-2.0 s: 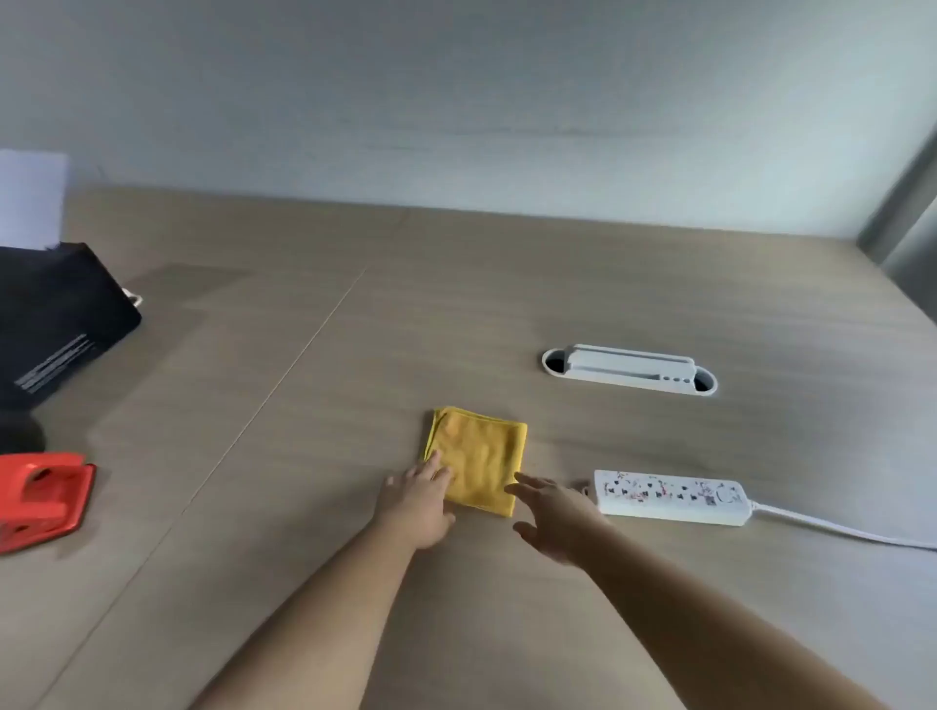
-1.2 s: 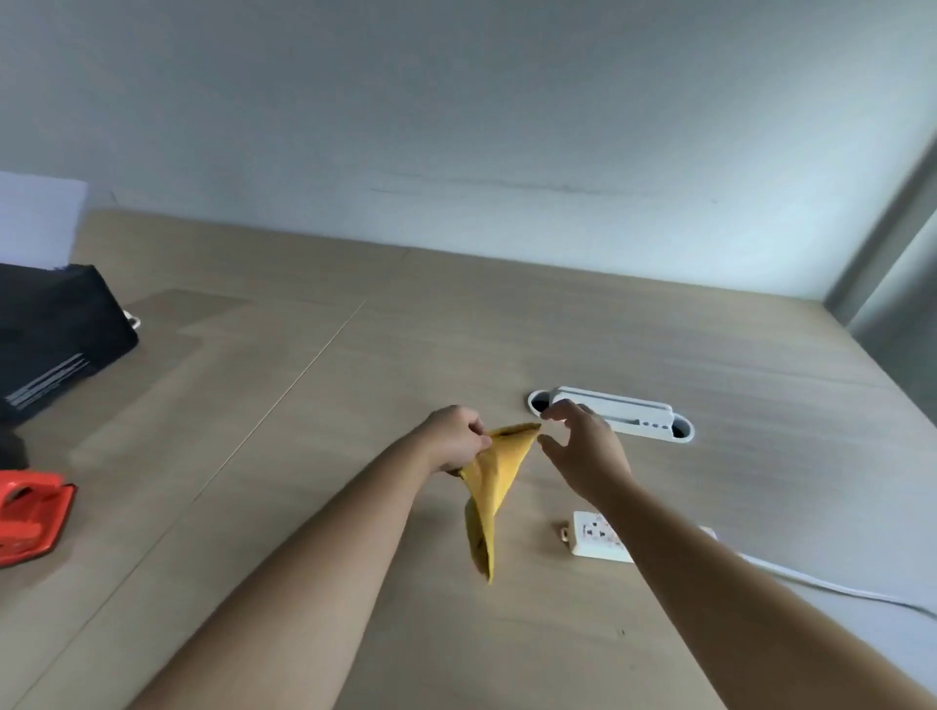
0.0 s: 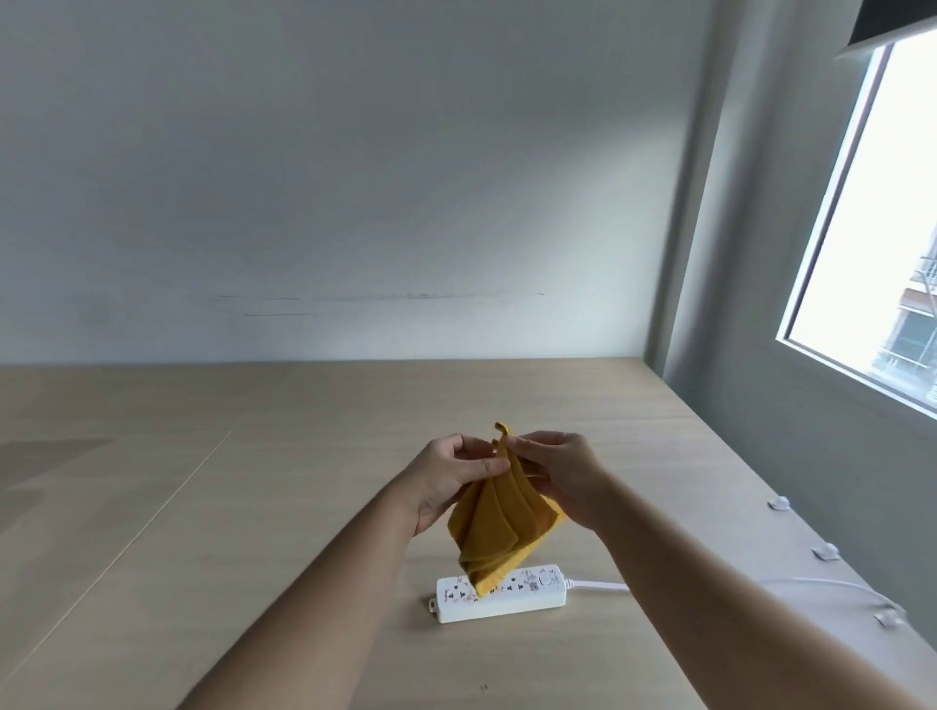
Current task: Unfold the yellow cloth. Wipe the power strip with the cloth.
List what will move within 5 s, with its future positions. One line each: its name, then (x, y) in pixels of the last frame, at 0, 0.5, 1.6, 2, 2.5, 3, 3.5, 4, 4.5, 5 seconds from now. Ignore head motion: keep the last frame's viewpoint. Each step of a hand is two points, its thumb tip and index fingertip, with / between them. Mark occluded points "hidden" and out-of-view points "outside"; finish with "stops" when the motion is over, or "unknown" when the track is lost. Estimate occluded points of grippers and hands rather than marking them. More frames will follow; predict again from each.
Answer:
yellow cloth: (502, 520) (500, 519) (502, 479) (526, 473) (553, 523) (544, 592) (501, 608) (510, 614) (498, 619) (492, 614)
white power strip with cord: (501, 594) (501, 594) (501, 594) (501, 594) (501, 594) (495, 594) (478, 604) (456, 598) (455, 588) (461, 612)
left hand: (509, 463)/(498, 450) (505, 455)/(504, 455) (448, 359)/(454, 351) (502, 474)/(499, 455) (492, 516)/(491, 508) (448, 625)/(438, 577) (448, 610)/(444, 580) stops
right hand: (504, 444)/(499, 454) (522, 433)/(513, 441) (519, 489)/(521, 493) (534, 429)/(522, 419) (555, 501)/(533, 471) (511, 551)/(513, 560) (477, 582)/(461, 578) (485, 578)/(473, 586) (481, 588)/(461, 591) (471, 589)/(454, 589)

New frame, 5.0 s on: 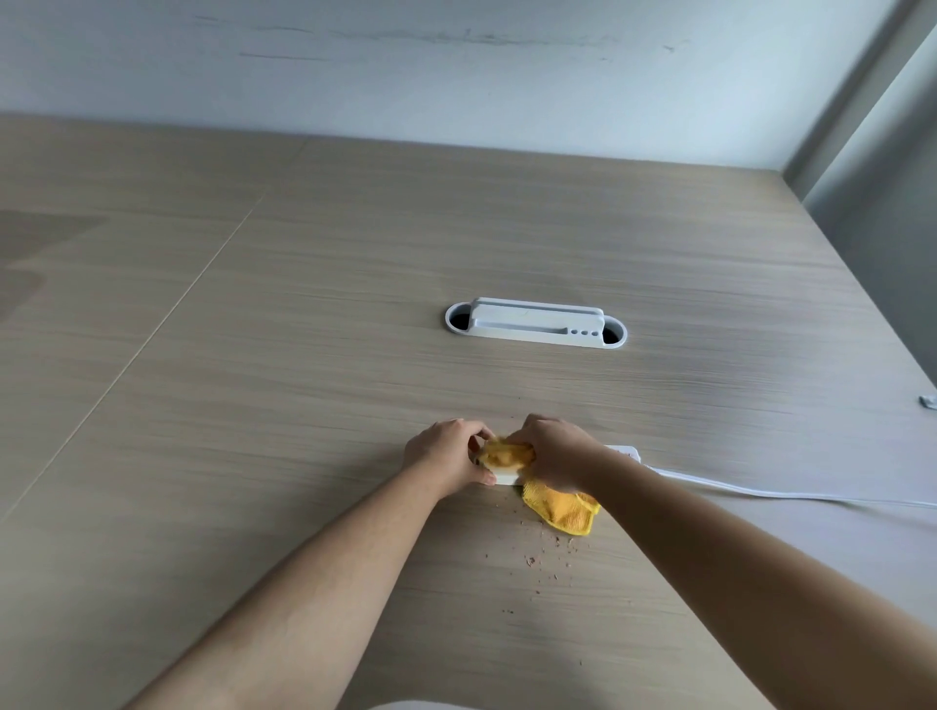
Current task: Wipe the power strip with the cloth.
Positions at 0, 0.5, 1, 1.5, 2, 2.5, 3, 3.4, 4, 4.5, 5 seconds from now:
yellow cloth: (550, 495) (551, 492) (551, 510) (562, 501) (570, 471) (569, 487) (603, 538) (588, 528) (603, 513) (598, 488) (671, 459)
white power strip with cord: (509, 474) (507, 465) (607, 461) (510, 458) (527, 465) (526, 462) (545, 463) (541, 457) (546, 466) (568, 468) (578, 465)
left hand: (498, 480)/(497, 438) (498, 481)/(494, 441) (501, 474)/(500, 432) (499, 477)/(499, 435) (498, 480)/(499, 437) (516, 478)/(513, 429) (513, 477)/(515, 439) (517, 476)/(519, 439) (533, 478)/(534, 432) (562, 483)/(559, 443) (559, 485)/(558, 444)
right hand: (527, 462)/(505, 457) (521, 450)/(496, 436) (497, 470)/(503, 458) (533, 456)/(523, 464) (540, 425)/(521, 428) (543, 437)/(518, 422) (578, 482)/(576, 498) (559, 483)/(541, 478) (577, 459)/(563, 448) (596, 485)/(588, 472) (672, 477)/(666, 455)

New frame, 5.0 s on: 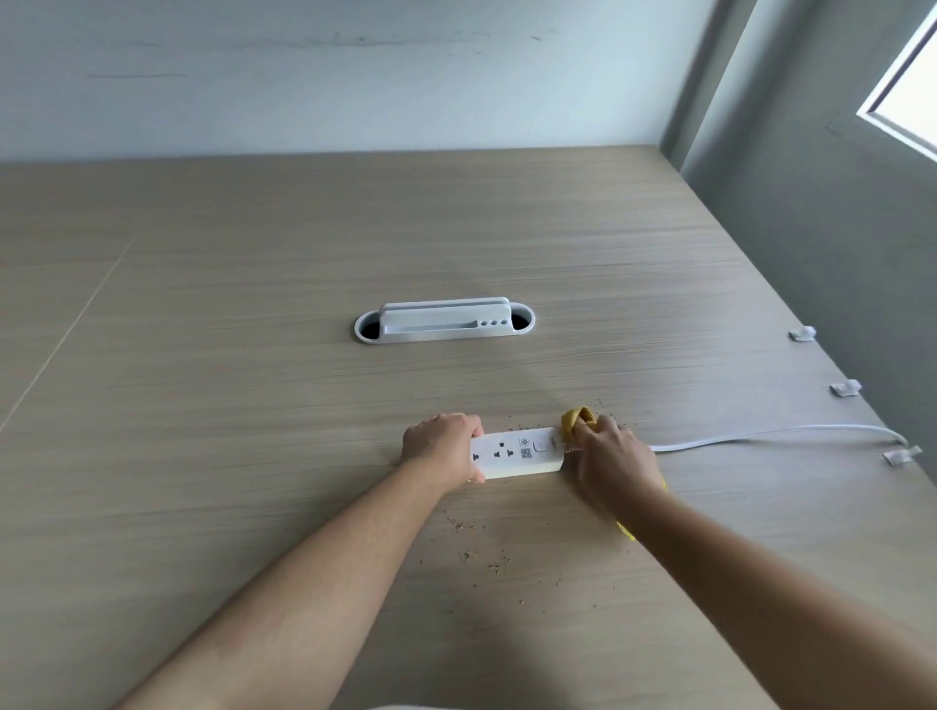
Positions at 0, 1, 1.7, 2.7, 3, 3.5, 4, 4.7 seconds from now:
yellow cloth: (583, 430) (588, 448) (590, 453) (575, 455) (611, 468) (536, 460) (491, 448) (483, 447)
white power strip with cord: (498, 454) (493, 457) (496, 456) (491, 456) (492, 456) (442, 460) (547, 444) (545, 449)
left hand: (484, 476)/(478, 437) (484, 475)/(480, 435) (486, 475)/(480, 432) (483, 469)/(482, 430) (478, 476)/(478, 418) (430, 482)/(432, 437) (438, 485)/(417, 410) (429, 472)/(421, 408)
right hand: (585, 447)/(579, 427) (556, 526)/(530, 466) (559, 481)/(542, 437) (539, 476)/(519, 429) (578, 526)/(562, 481) (482, 511)/(480, 468) (463, 472)/(434, 431) (453, 471)/(417, 428)

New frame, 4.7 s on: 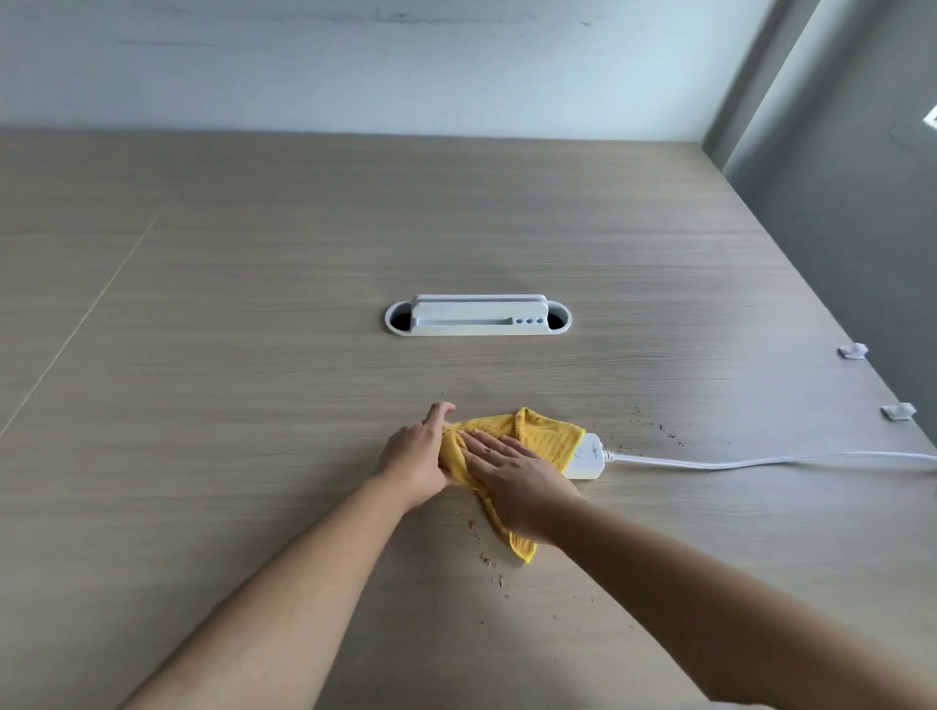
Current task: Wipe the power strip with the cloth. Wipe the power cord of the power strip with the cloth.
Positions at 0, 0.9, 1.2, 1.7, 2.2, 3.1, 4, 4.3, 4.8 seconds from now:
yellow cloth: (520, 451) (515, 452) (613, 466) (705, 493) (679, 526) (674, 516) (884, 528) outside outside
white power strip with cord: (583, 457) (582, 457) (516, 456) (529, 458) (517, 460) (515, 458) (533, 459) stops
left hand: (460, 472)/(454, 405) (455, 472)/(451, 403) (462, 481)/(469, 435) (500, 473)/(502, 427) (603, 469)/(598, 427) (594, 465)/(592, 434) (702, 477)/(708, 474) (704, 477)/(703, 474) (686, 464)/(685, 463)
right hand: (487, 474)/(452, 428) (480, 484)/(440, 441) (591, 505)/(554, 453) (673, 513)/(645, 455) (663, 479)/(656, 462) (654, 474)/(642, 471) (831, 484)/(811, 467) (875, 488)/(847, 475) (896, 492)/(882, 465)

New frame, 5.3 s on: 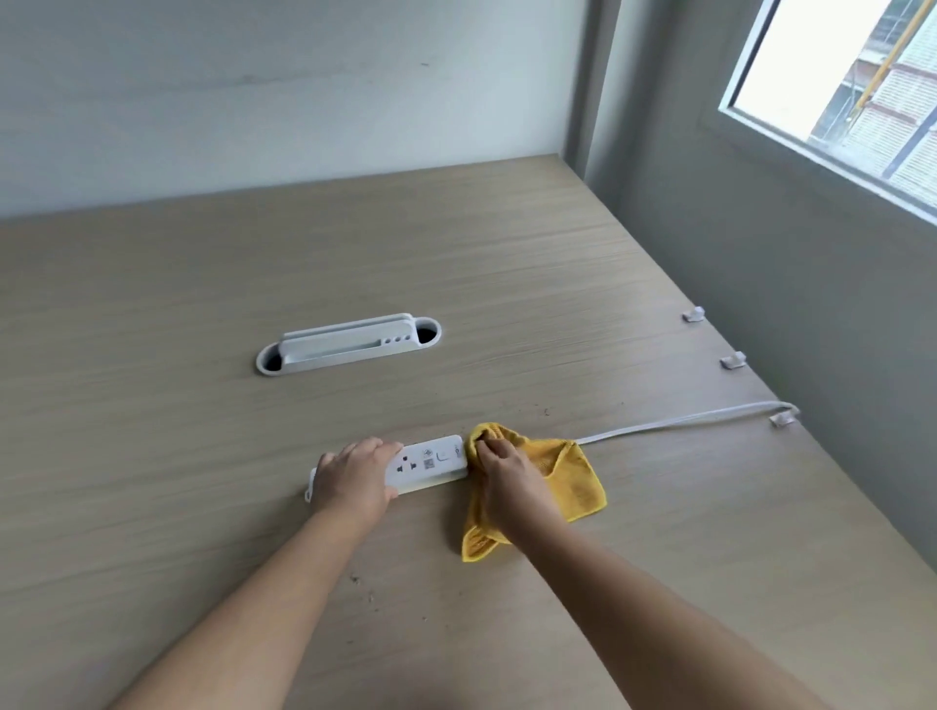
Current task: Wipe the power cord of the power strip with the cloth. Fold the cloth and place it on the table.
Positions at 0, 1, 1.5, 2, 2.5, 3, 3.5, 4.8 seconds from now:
yellow cloth: (537, 480) (518, 543) (525, 537) (404, 487) (92, 492) (50, 455) (146, 594) (187, 629)
left hand: (394, 481)/(399, 433) (475, 619)/(475, 565) (451, 551)/(450, 559) (208, 457)/(213, 454) outside outside outside (290, 543)/(286, 553)
right hand: (493, 471)/(479, 436) (549, 598)/(547, 555) (572, 539)/(580, 546) (462, 416)/(481, 415) (161, 481)/(155, 493) (100, 355)/(87, 357) (218, 647)/(179, 661) (305, 633)/(319, 633)

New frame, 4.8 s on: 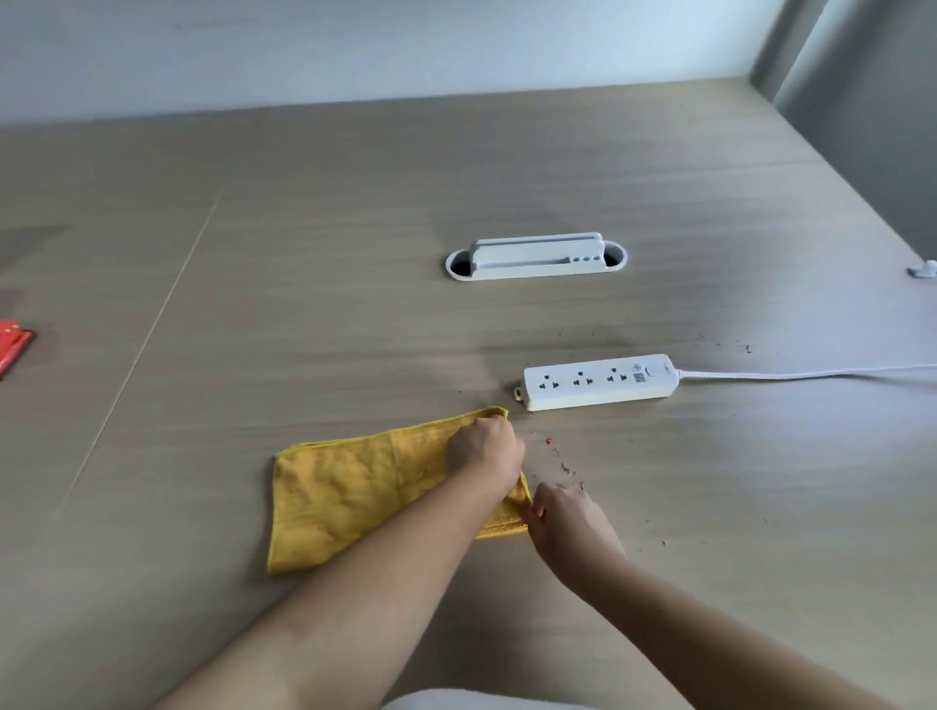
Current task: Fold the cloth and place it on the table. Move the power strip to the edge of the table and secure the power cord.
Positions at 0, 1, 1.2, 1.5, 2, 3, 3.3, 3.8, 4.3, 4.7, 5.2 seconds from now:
yellow cloth: (392, 487) (366, 489) (375, 489) (396, 427) (404, 399) (379, 391) (379, 391) (379, 391) hidden hidden hidden
white power strip with cord: (600, 382) (600, 382) (600, 382) (600, 382) (600, 382) (593, 375) (708, 305) outside outside outside outside
left hand: (504, 428)/(492, 438) (283, 459)/(270, 476) (310, 470)/(294, 481) (333, 397)/(317, 408) (385, 428)/(356, 378) (560, 392)/(556, 350) (665, 329)/(660, 285) outside outside outside outside
right hand: (529, 505)/(535, 508) (401, 459)/(397, 456) (386, 465)/(406, 468) (415, 411)/(423, 411) (422, 422)/(423, 375) (631, 387)/(612, 345) (748, 316)/(723, 267) outside outside outside outside

